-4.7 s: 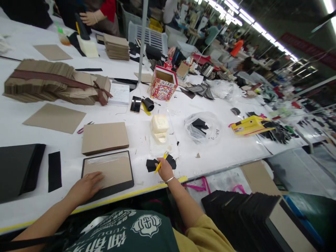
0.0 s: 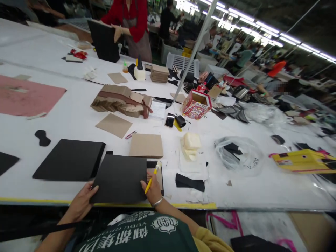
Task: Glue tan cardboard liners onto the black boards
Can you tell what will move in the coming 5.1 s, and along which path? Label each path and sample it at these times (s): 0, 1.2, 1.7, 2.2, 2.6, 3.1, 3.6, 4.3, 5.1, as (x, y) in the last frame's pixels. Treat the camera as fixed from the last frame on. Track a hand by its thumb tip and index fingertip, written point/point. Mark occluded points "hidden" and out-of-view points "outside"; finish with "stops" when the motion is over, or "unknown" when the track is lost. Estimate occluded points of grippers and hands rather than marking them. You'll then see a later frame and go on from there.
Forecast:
yellow-handled glue brush: (152, 179) (145, 172) (133, 178) (149, 162) (166, 164) (170, 194) (172, 199) (184, 181) (163, 150)
black board: (120, 179) (142, 178) stops
left hand: (98, 187)/(98, 183) (143, 209)/(150, 195) (143, 211)/(149, 194) (142, 205)/(149, 193) (144, 197)/(152, 188) (144, 196)/(152, 188) (144, 197)/(152, 188) (147, 197)/(152, 188) (133, 146)/(131, 145)
right hand: (144, 182)/(147, 173) (142, 170)/(141, 172) (133, 179)/(130, 180) (148, 161)/(146, 162) (165, 163)/(164, 164) (169, 193)/(167, 195) (171, 199)/(168, 193) (182, 182)/(180, 179) (159, 153)/(161, 151)

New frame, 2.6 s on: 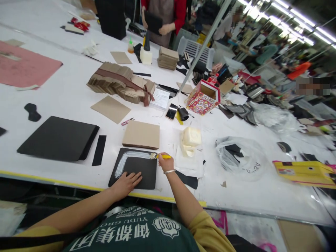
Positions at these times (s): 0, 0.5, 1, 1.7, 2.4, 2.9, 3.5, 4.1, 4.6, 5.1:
yellow-handled glue brush: (161, 156) (160, 188) (161, 193) (177, 176) (159, 142) (159, 142) (169, 145) (161, 169) stops
tan cardboard liner: (142, 134) (142, 134) (142, 134) (142, 134) (142, 133) (142, 133) (144, 135) (136, 165) stops
left hand: (133, 187)/(143, 179) (133, 186)/(143, 179) (133, 186)/(142, 179) (136, 188)/(143, 178) (128, 133)/(126, 132) (126, 134)/(127, 134) (127, 134)/(127, 135) (118, 162)/(116, 167) stops
right hand: (160, 155)/(158, 156) (159, 187)/(157, 188) (160, 193)/(158, 187) (175, 176)/(173, 174) (155, 145)/(157, 142) (155, 144)/(157, 142) (163, 144)/(165, 142) (156, 167)/(157, 167) stops

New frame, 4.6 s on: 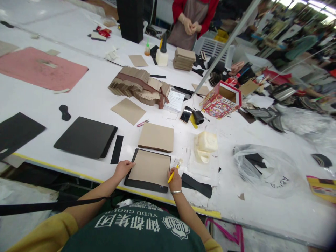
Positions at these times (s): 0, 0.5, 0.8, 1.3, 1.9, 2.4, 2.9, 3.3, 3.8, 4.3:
yellow-handled glue brush: (174, 173) (173, 173) (173, 172) (172, 171) (182, 177) (170, 182) (160, 179) (160, 180) (185, 179) (149, 158)
left hand: (135, 163)/(132, 168) (136, 164)/(132, 168) (135, 164)/(132, 168) (135, 164)/(130, 167) (138, 172)/(139, 164) (129, 178)/(130, 170) (128, 178)/(130, 173) (129, 178)/(129, 173) (136, 182)/(139, 173) (136, 181)/(141, 173)
right hand: (169, 171)/(170, 171) (170, 173)/(170, 170) (169, 172)/(170, 170) (168, 172)/(169, 169) (179, 174)/(179, 172) (164, 186)/(165, 180) (157, 184)/(155, 182) (155, 186)/(154, 184) (184, 179)/(182, 174) (145, 155)/(144, 157)

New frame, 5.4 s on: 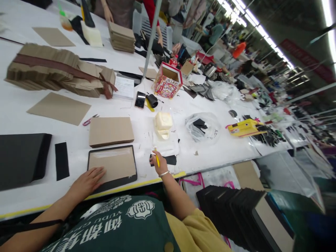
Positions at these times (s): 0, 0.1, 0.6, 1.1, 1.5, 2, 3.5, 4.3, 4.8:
yellow-handled glue brush: (157, 158) (161, 161) (158, 159) (158, 157) (157, 161) (152, 163) (156, 163) (158, 154) (141, 153)
black strip: (163, 160) (163, 160) (163, 160) (164, 161) (164, 160) (163, 161) (161, 160) (140, 159) (114, 160)
black strip: hidden hidden hidden hidden hidden hidden hidden (143, 165) (104, 183)
left hand: (103, 182)/(105, 172) (103, 182)/(106, 172) (103, 181)/(106, 172) (102, 181)/(106, 172) (102, 181)/(105, 172) (100, 181)/(103, 172) (150, 157)/(150, 158) (136, 169)/(137, 170) (102, 163)/(101, 166)
right hand: (152, 156)/(151, 152) (157, 161)/(157, 157) (157, 160)/(155, 158) (158, 159)/(155, 156) (153, 163)/(154, 159) (151, 164)/(149, 162) (151, 163)/(153, 159) (150, 154)/(154, 149) (134, 155)/(137, 151)

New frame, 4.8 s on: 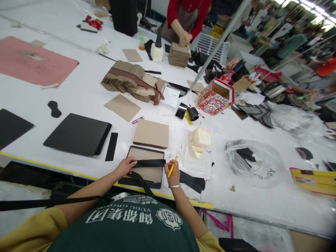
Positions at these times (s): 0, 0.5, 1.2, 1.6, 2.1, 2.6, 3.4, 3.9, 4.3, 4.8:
yellow-handled glue brush: (173, 166) (161, 157) (165, 160) (158, 158) (150, 155) (156, 165) (169, 161) (168, 160) (165, 162) (156, 164)
black strip: (149, 163) (145, 170) (145, 171) (146, 172) (145, 171) (142, 170) (148, 157) (148, 153) (152, 156) (146, 166)
left hand: (138, 162)/(136, 163) (134, 165)/(135, 166) (135, 166)/(134, 166) (136, 165)/(135, 165) (135, 165)/(134, 165) (139, 169)/(140, 169) (136, 152)/(132, 156) (136, 150)/(131, 154) (141, 165)/(141, 165) (143, 168)/(141, 170)
right hand: (166, 165)/(169, 162) (160, 154)/(156, 154) (164, 158)/(163, 159) (155, 160)/(153, 157) (147, 155)/(145, 154) (150, 169)/(150, 163) (163, 160)/(166, 158) (163, 159)/(165, 157) (156, 165)/(159, 158) (148, 172)/(150, 164)

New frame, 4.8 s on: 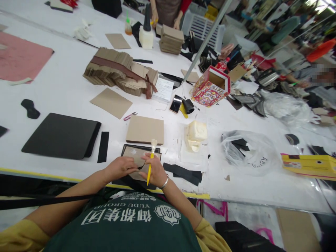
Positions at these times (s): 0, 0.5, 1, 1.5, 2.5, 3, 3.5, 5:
yellow-handled glue brush: (151, 164) (164, 159) (164, 156) (163, 156) (155, 162) (161, 165) (161, 170) (175, 163)
black strip: (140, 167) (142, 157) (143, 153) stops
left hand: (137, 170)/(136, 171) (130, 154)/(127, 158) (128, 149)/(126, 154) (128, 149)/(125, 154) (140, 164)/(144, 154) (123, 162)/(124, 155) (125, 178)/(128, 171) (55, 142)/(35, 137)
right hand: (143, 173)/(145, 165) (159, 159)/(161, 157) (159, 156)/(161, 154) (159, 156)/(161, 154) (153, 161)/(151, 158) (160, 167)/(159, 161) (157, 173)/(157, 165) (169, 165)/(170, 164)

